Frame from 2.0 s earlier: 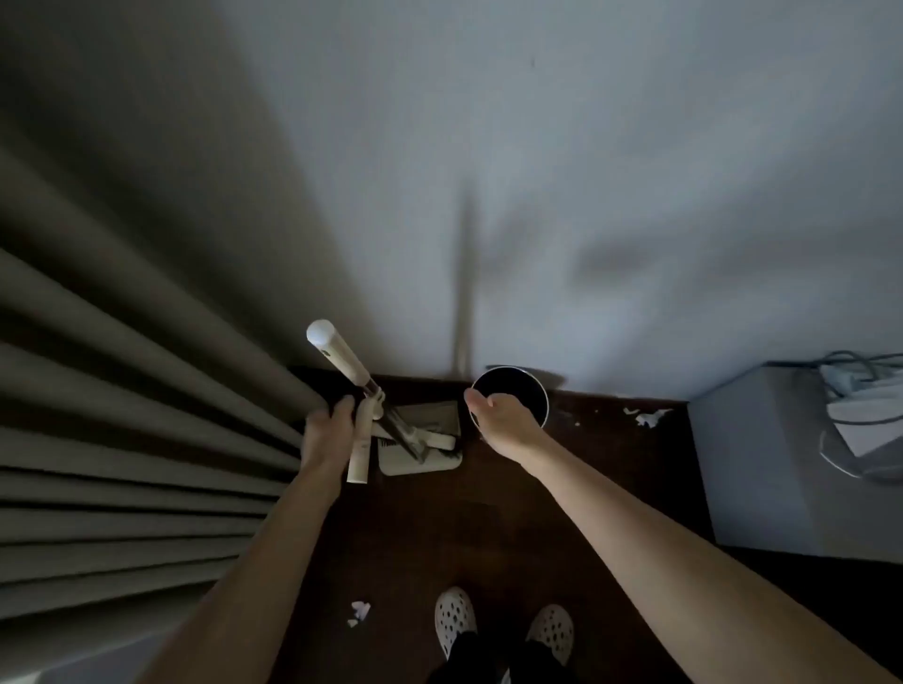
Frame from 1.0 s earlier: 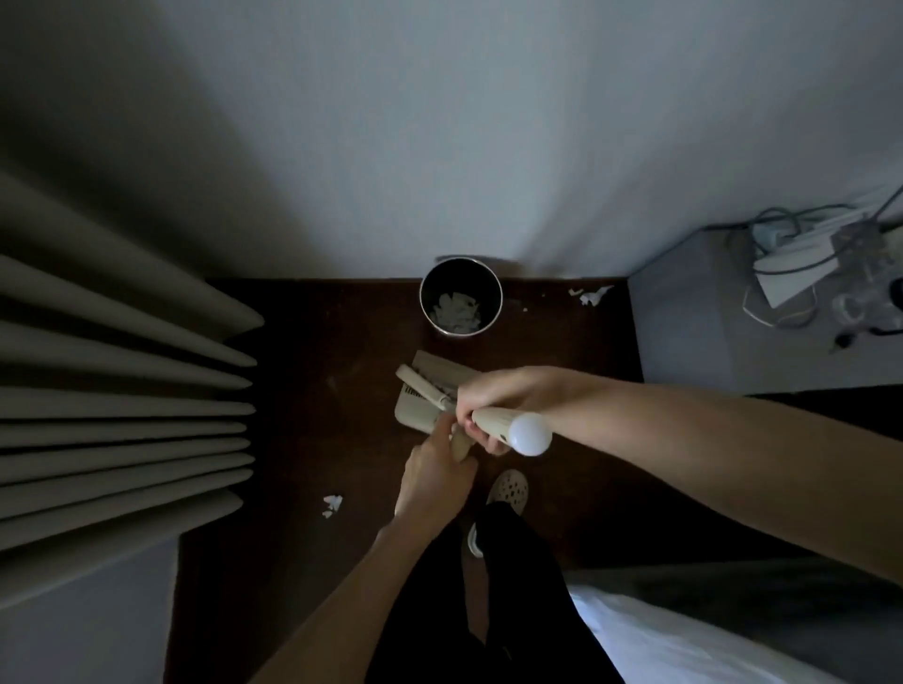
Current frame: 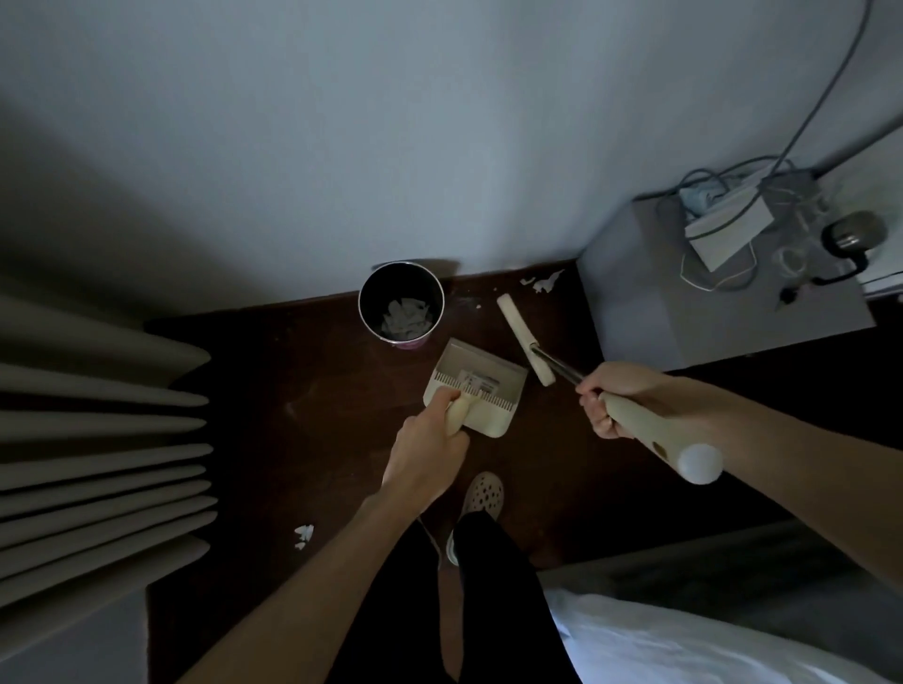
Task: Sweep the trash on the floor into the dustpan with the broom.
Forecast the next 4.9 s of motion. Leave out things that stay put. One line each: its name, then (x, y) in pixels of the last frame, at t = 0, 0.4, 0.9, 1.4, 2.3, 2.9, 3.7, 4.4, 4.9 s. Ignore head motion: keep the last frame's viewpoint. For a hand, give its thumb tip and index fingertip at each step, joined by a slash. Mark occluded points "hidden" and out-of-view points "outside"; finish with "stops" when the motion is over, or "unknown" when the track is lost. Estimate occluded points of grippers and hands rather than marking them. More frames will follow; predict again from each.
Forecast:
cream long-handled broom: (581, 382) (579, 311) (607, 342) (573, 365) (532, 365) (494, 459) (270, 549) outside outside
cream long-handled dustpan: (476, 388) (477, 361) (476, 351) (474, 354) (425, 408) (365, 489) outside outside outside
white paper scraps: (543, 282) (543, 282) (514, 306) (480, 337) hidden hidden hidden hidden hidden
left hand: (458, 437)/(468, 403) (462, 427)/(472, 399) (458, 408)/(467, 376) (469, 391)/(478, 358) (423, 447)/(427, 411) (367, 517)/(370, 480) outside outside outside
right hand: (580, 396)/(587, 393) (570, 327)/(567, 317) (617, 367)/(617, 367) (582, 377)/(583, 379) (541, 380)/(547, 385) (510, 477)/(513, 479) (275, 571)/(275, 582) outside outside

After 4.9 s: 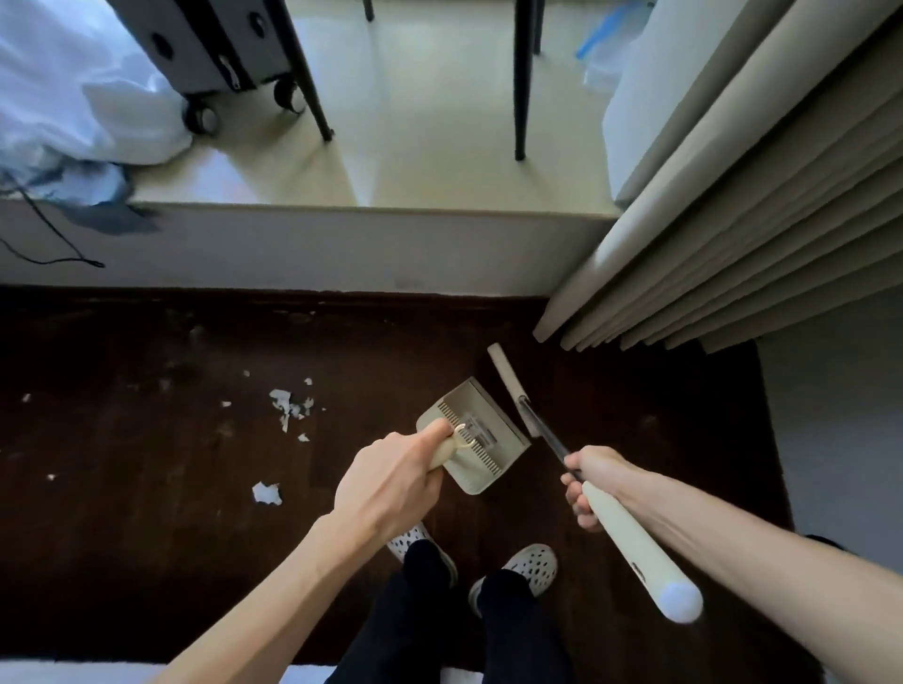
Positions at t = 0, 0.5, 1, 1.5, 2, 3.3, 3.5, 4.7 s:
cream long-handled broom: (567, 460) (404, 397) (275, 347) (221, 402) (196, 448) (191, 496) (203, 487) (188, 569)
cream long-handled dustpan: (474, 434) (301, 437) (205, 445) (187, 466) (150, 554) (111, 676) (114, 682) outside
pile of white paper scraps: (289, 406) (289, 406) (289, 406) (243, 411) (150, 500) (144, 562) (162, 576) hidden
large white paper scrap: (267, 494) (267, 494) (267, 494) (267, 494) (267, 494) (269, 500) (286, 497) hidden
left hand: (435, 458)/(452, 437) (278, 474)/(297, 447) (204, 533)/(200, 489) (194, 535)/(176, 499) (164, 656)/(144, 610) outside outside outside
right hand: (567, 467)/(567, 483) (402, 392)/(399, 410) (284, 363)/(278, 368) (241, 412)/(227, 426) (209, 460)/(204, 470) (205, 493)/(222, 489) (208, 478)/(220, 479) (206, 560)/(202, 577)

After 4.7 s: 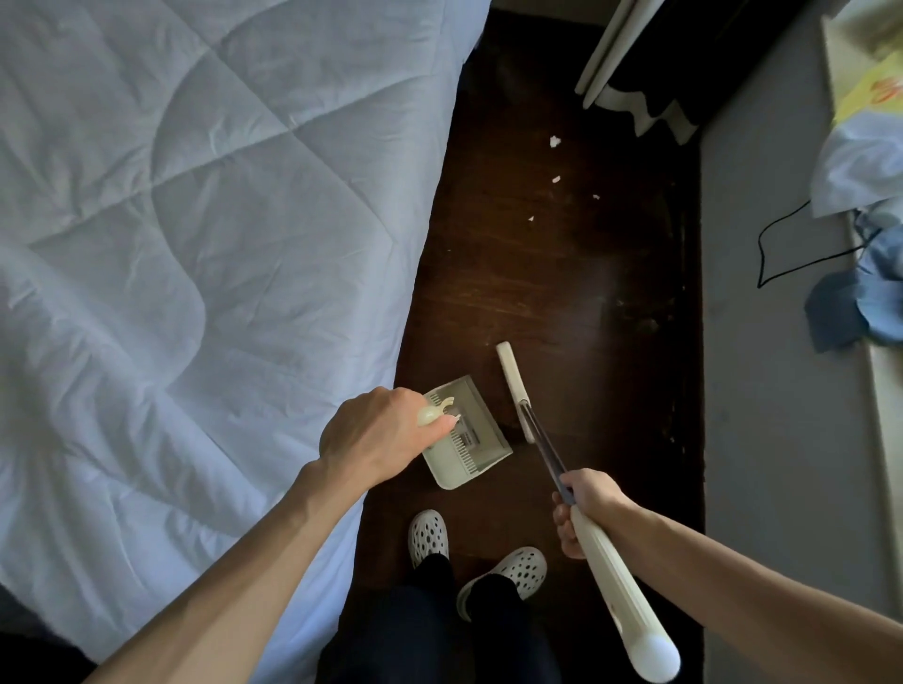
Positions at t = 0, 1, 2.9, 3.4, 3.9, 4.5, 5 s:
cream long-handled broom: (562, 482) (651, 224) (656, 11) outside outside outside outside
cream long-handled dustpan: (463, 432) (609, 166) outside outside outside outside outside
small white paper scrap: (555, 141) (555, 141) outside hidden hidden hidden hidden
left hand: (455, 411)/(413, 434) (594, 142)/(562, 164) outside/(594, 2) outside outside outside outside
right hand: (564, 494)/(559, 504) (655, 226)/(641, 227) (662, 16)/(657, 25) unknown

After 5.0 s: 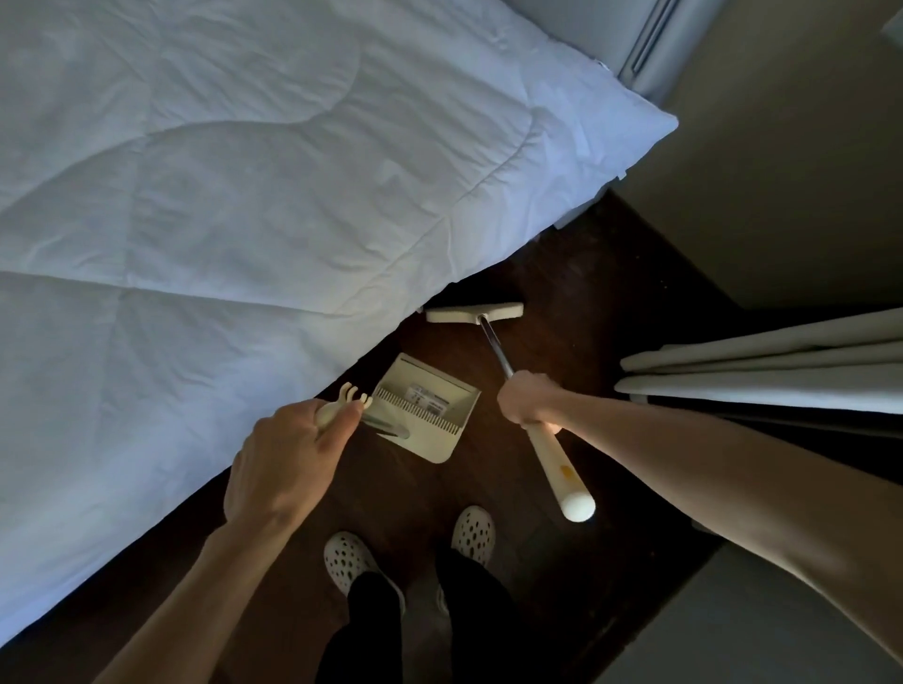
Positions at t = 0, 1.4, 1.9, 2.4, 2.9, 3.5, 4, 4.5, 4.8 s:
cream long-handled broom: (511, 377) (312, 588) outside outside outside outside outside outside outside
cream long-handled dustpan: (422, 408) (142, 624) outside outside outside outside outside outside outside
left hand: (359, 395)/(330, 450) (89, 636)/(100, 683) outside outside outside outside outside outside outside
right hand: (515, 406)/(515, 407) (323, 580)/(316, 615) unknown

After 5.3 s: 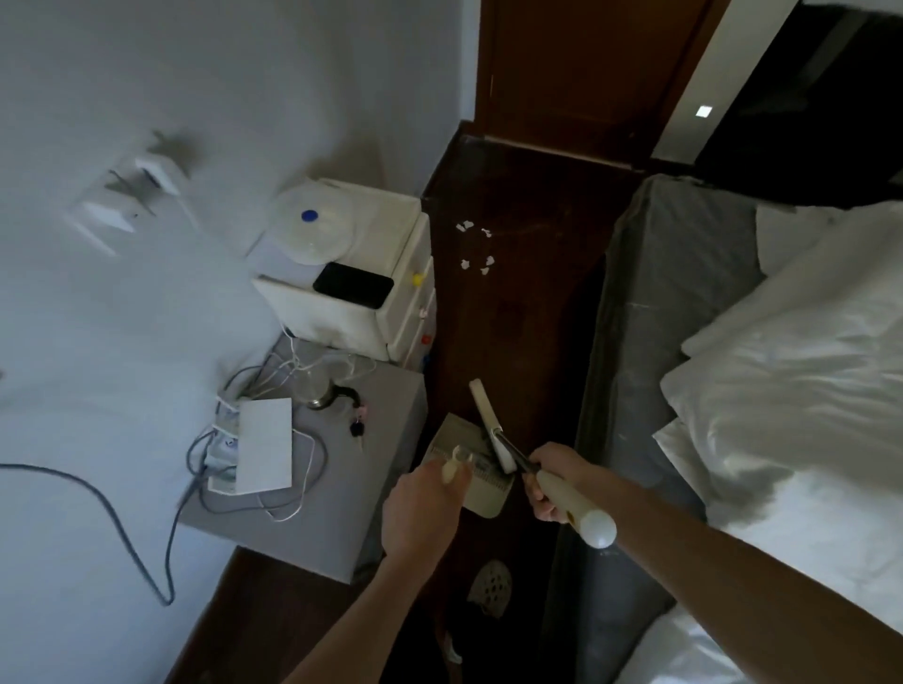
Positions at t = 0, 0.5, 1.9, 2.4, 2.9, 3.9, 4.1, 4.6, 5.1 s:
cream long-handled broom: (528, 465) (551, 312) (531, 153) (534, 154) (542, 115) (545, 104) (563, 84) (613, 56) (657, 47)
cream long-handled dustpan: (471, 464) (502, 306) (485, 141) (494, 124) (499, 105) (508, 85) (525, 67) (578, 26) (638, 13)
scattered white paper scraps: (477, 247) (477, 247) (477, 247) (477, 247) (477, 247) (508, 84) (524, 66) (579, 24) hidden
left hand: (468, 456)/(458, 489) (497, 291)/(491, 322) (493, 132)/(491, 152) (493, 109)/(494, 130) (490, 91)/(492, 112) (494, 71)/(492, 87) (511, 55)/(508, 72) (566, 17)/(559, 31) (640, 4)/(625, 17)
right hand: (535, 470)/(529, 479) (555, 316)/(553, 320) (534, 148)/(534, 162) (535, 153)/(540, 155) (545, 117)/(548, 114) (549, 105)/(552, 106) (565, 87)/(568, 86) (615, 58)/(611, 56) (660, 52)/(658, 43)

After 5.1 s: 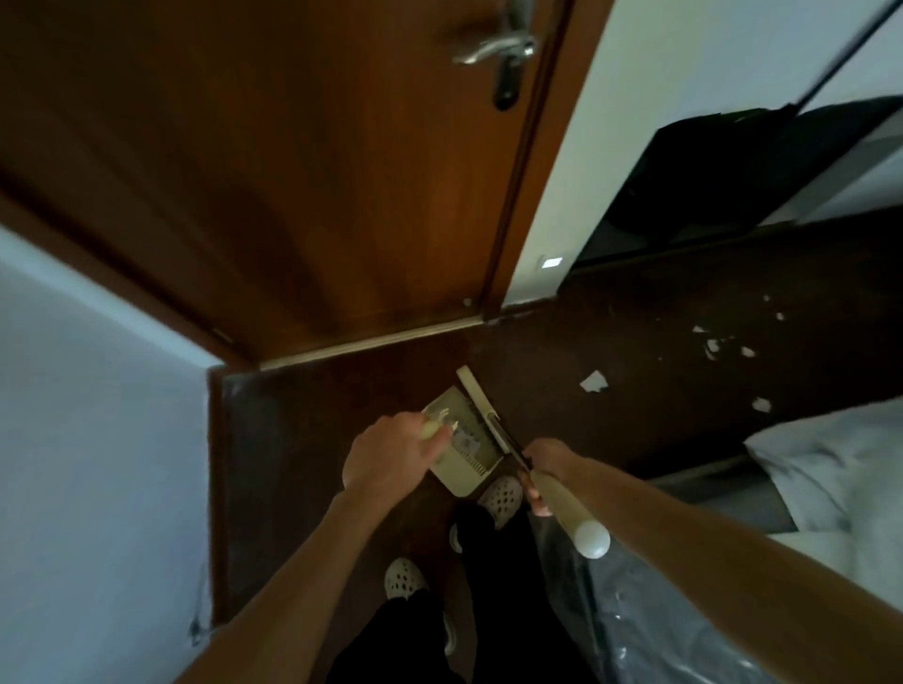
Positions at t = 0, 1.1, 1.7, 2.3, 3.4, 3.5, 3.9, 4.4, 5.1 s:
cream long-handled broom: (525, 465) (666, 331) (822, 319) outside (852, 260) (870, 255) outside outside outside
cream long-handled dustpan: (460, 441) (647, 266) (784, 246) (872, 252) (838, 205) (843, 198) (894, 182) outside outside
left hand: (453, 422)/(433, 447) (676, 269)/(649, 278) (798, 246)/(775, 254) (872, 249)/(844, 259) (854, 197)/(825, 206) (857, 193)/(835, 200) outside/(880, 182) outside outside
right hand: (532, 461)/(527, 470) (667, 340)/(665, 335) (823, 325)/(820, 319) outside/(896, 326) (852, 267)/(861, 262) (867, 262)/(881, 253) outside outside outside

